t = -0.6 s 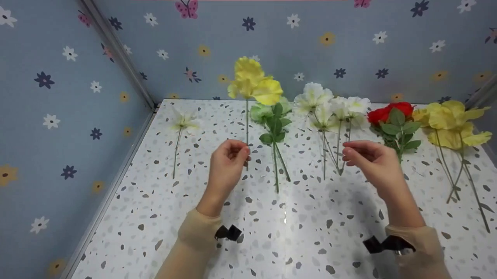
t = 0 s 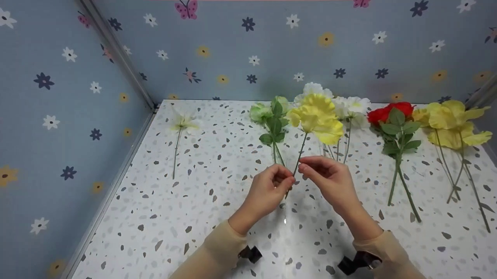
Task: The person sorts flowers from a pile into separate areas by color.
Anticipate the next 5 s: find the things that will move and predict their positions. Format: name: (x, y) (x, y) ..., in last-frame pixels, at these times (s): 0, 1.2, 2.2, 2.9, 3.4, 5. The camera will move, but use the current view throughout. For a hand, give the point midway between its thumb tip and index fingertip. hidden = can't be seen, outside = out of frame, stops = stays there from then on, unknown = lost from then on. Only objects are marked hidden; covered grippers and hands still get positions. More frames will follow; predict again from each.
yellow artificial flower: (312, 126) (317, 123) (471, 117) (466, 146) stops
white artificial flower: (181, 126) (181, 126) (181, 126) (181, 126) (181, 126) (206, 78)
left hand: (288, 175) (294, 185) (206, 147) (168, 160) (168, 165) (220, 140)
right hand: (295, 162) (297, 161) (450, 150) (454, 177) (454, 176) (372, 134)

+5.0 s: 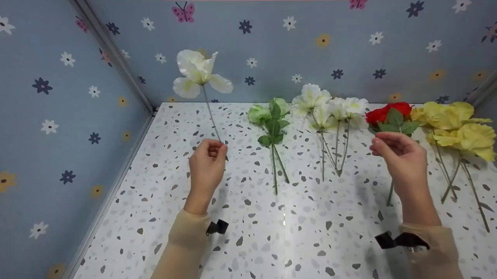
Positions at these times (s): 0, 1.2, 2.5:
white artificial flower: (202, 81) (320, 124) hidden
left hand: (218, 143) (296, 191) unknown
right hand: (369, 135) (302, 162) unknown

